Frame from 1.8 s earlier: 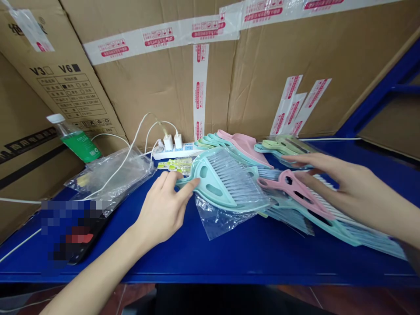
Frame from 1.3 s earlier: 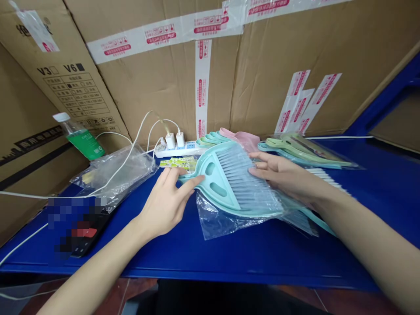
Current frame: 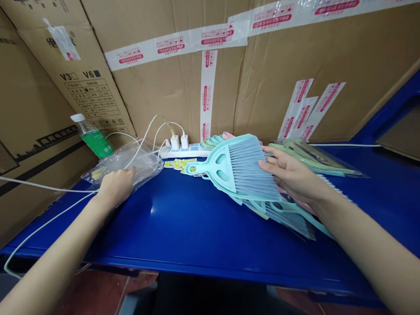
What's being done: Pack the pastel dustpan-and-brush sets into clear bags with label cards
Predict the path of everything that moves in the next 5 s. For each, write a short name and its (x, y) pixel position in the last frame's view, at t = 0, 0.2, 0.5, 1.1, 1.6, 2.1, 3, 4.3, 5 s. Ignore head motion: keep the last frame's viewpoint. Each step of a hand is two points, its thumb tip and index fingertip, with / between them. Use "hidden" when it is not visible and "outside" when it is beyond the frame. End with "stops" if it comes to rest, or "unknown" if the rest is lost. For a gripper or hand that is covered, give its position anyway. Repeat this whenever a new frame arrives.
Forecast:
teal brush with blue bristles: (236, 168) (235, 170) (238, 174) (255, 160) (318, 196) (328, 202) (328, 202) (316, 194) (320, 202)
teal dustpan: (233, 157) (232, 159) (234, 163) (257, 143) (246, 140) (259, 142) (269, 148) (285, 146) (272, 147)
pink brush with white bristles: (299, 199) (299, 199) (299, 199) (299, 199) (299, 199) (299, 199) (299, 199) (281, 191) (269, 183)
green brush with gray bristles: (305, 155) (305, 155) (305, 155) (305, 155) (305, 155) (299, 148) (302, 138) (312, 139) (297, 145)
green dustpan: (301, 159) (301, 159) (301, 159) (301, 159) (301, 159) (292, 151) (299, 137) (309, 138) (293, 148)
clear plastic bag: (322, 159) (322, 159) (322, 159) (322, 159) (322, 159) (307, 156) (309, 142) (318, 143) (304, 145)
teal dustpan: (318, 171) (318, 171) (318, 171) (318, 171) (318, 171) (318, 171) (308, 144) (309, 145) (302, 162)
right hand: (253, 159)/(245, 148) (251, 161)/(243, 150) (256, 159)/(245, 149) (247, 178)/(251, 184) (321, 201)/(317, 208) (295, 166)/(291, 150) (312, 156)/(307, 147) (321, 157)/(313, 146) (309, 161)/(299, 153)

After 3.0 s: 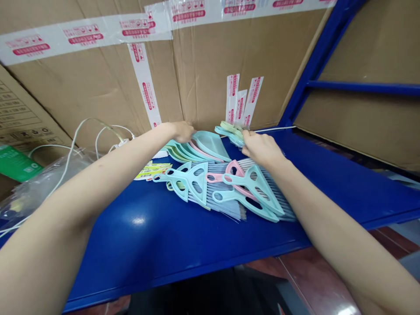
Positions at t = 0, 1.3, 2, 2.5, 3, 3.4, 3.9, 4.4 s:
teal brush with blue bristles: (259, 184) (243, 181) (242, 189) stops
teal dustpan: (210, 144) (215, 142) (214, 143) (205, 141) (198, 141) stops
pink brush with white bristles: (236, 175) (223, 183) (217, 176) stops
green brush with gray bristles: (236, 131) (242, 132) (233, 138) (239, 141) (240, 141) (192, 157) (137, 182) (134, 187)
green dustpan: (233, 131) (239, 131) (230, 141) (235, 145) (238, 148) (190, 165) (137, 196) (134, 200)
clear plastic bag: (241, 134) (247, 135) (238, 137) (243, 145) (245, 146) (195, 172) (141, 200) (138, 204)
yellow printed label card: hidden hidden hidden hidden (245, 138) (203, 154) (150, 177) (147, 181)
teal dustpan: (233, 138) (239, 138) (238, 153) stops
left hand: (190, 139)/(193, 138) (201, 175)/(230, 178) (194, 135)/(202, 131) (189, 137)/(190, 135) (222, 142)/(232, 140) (160, 166)/(180, 157) (101, 203)/(127, 185) (98, 208)/(125, 190)
right hand: (243, 147)/(240, 139) (249, 147)/(244, 137) (242, 151)/(236, 145) (240, 143)/(240, 140) (250, 146)/(244, 143) (214, 172)/(211, 168) (158, 202)/(165, 196) (165, 193)/(175, 197)

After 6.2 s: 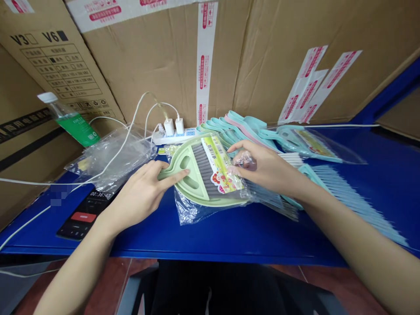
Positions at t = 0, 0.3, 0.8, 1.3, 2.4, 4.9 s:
green brush with gray bristles: (202, 171) (204, 171) (209, 178) (209, 185) (208, 177) hidden
green dustpan: (200, 187) (200, 188) (204, 195) (202, 204) (204, 194) hidden
clear plastic bag: (207, 191) (206, 192) (206, 200) (203, 208) (212, 197) hidden
yellow printed label card: (221, 164) (226, 161) (247, 141) (186, 136) (177, 150) (177, 150)
left hand: (162, 182)/(187, 172) (161, 182)/(186, 171) (162, 185)/(187, 176) (165, 188)/(189, 182) (166, 183)/(189, 176) unknown
right hand: (228, 166)/(228, 156) (231, 158)/(230, 157) (249, 140)/(255, 142) (184, 135)/(184, 128) (219, 167)/(219, 147) unknown

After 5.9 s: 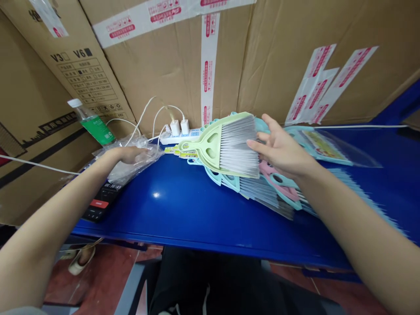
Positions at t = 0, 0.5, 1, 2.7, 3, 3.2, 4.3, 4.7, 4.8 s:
green brush with gray bristles: (224, 146) (227, 146) (252, 132) (340, 185) stops
green dustpan: (224, 131) (224, 159) (248, 116) (271, 128) (275, 130) (275, 129) (294, 139) (303, 143) (301, 143)
clear plastic bag: (131, 159) (123, 154) stops
teal brush with blue bristles: (310, 144) (310, 144) (310, 144) (327, 122) (325, 123) (314, 120) (209, 152) stops
teal dustpan: (316, 153) (316, 153) (316, 153) (325, 125) (324, 126) (313, 123) (207, 162) (208, 166) (208, 166)
clear plastic bag: (338, 149) (338, 149) (338, 149) (327, 128) (325, 129) (316, 126) (212, 167) (215, 171) (215, 171)
yellow printed label card: (322, 144) (322, 144) (322, 144) hidden hidden hidden (223, 149) stops
left hand: (134, 162)/(149, 154) (199, 156)/(205, 135) (220, 143)/(227, 116) (255, 120)/(261, 114) (249, 121)/(253, 122) (252, 120)/(250, 122) (188, 164)/(194, 156) stops
right hand: (242, 140)/(252, 108) (248, 136)/(253, 109) (235, 153)/(241, 156) (340, 139)/(333, 137) (342, 138)/(334, 137) (338, 136)/(329, 135) (270, 139)/(261, 147) (312, 147)/(292, 149) (312, 150)/(292, 154)

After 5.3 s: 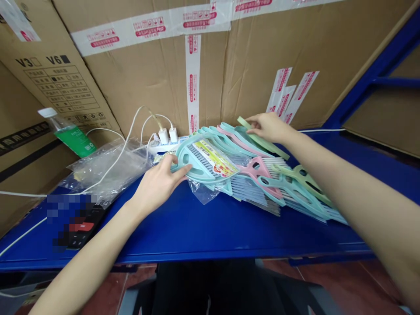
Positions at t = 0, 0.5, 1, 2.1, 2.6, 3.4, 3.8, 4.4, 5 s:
green dustpan: (266, 142) (247, 140) (257, 142) (239, 138) stops
teal brush with blue bristles: (202, 160) (203, 166) (203, 164) (210, 167) (210, 169) (209, 168) (218, 171) (233, 193) (212, 165)
teal dustpan: (200, 172) (203, 179) (202, 178) (209, 182) (209, 183) (208, 182) (217, 187) (231, 211) (209, 180)
clear plastic bag: (209, 177) (205, 184) (208, 184) (215, 187) (214, 189) (214, 187) (220, 195) (231, 219) (212, 187)
yellow printed label card: (217, 157) (214, 164) (218, 162) (226, 167) (225, 168) (223, 167) (232, 156) (181, 147) (175, 148)
left hand: (184, 175)/(189, 166) (187, 179)/(191, 171) (186, 178)/(190, 169) (191, 183)/(197, 172) (191, 184)/(197, 173) (190, 183)/(195, 172) (196, 189)/(201, 177) (210, 205)/(212, 195) (190, 181)/(192, 174)
right hand: (238, 132)/(232, 127) (237, 133)/(229, 129) (240, 132)/(233, 124) (225, 161)/(216, 154) (224, 160)/(215, 152) (227, 160)/(216, 153) (233, 155)/(224, 145) (186, 149)/(175, 138) (223, 156)/(225, 159)

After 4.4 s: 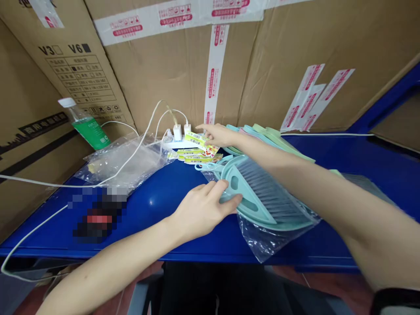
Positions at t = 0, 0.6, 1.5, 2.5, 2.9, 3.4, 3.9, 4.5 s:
teal brush with blue bristles: (262, 194) (237, 164) (248, 144) (235, 156) (234, 163) (242, 158) (393, 185) (383, 189)
teal dustpan: (261, 214) (234, 179) (244, 132) (232, 145) (231, 177) (217, 142) (279, 118) (292, 137)
clear plastic bag: (270, 223) (245, 187) (198, 149) (134, 161) stops
left hand: (236, 206)/(237, 195) (217, 180)/(215, 171) (191, 165)/(203, 158) (205, 176)/(200, 143) (205, 176)/(212, 150) (194, 168)/(196, 142) (245, 124)/(248, 103) (271, 129)/(274, 129)
right hand: (204, 145)/(192, 134) (250, 155)/(249, 158) (260, 144)/(266, 141) (252, 154)/(253, 150) (266, 154)/(251, 160) (239, 175)/(238, 179) (389, 189)/(382, 199) (367, 198)/(377, 206)

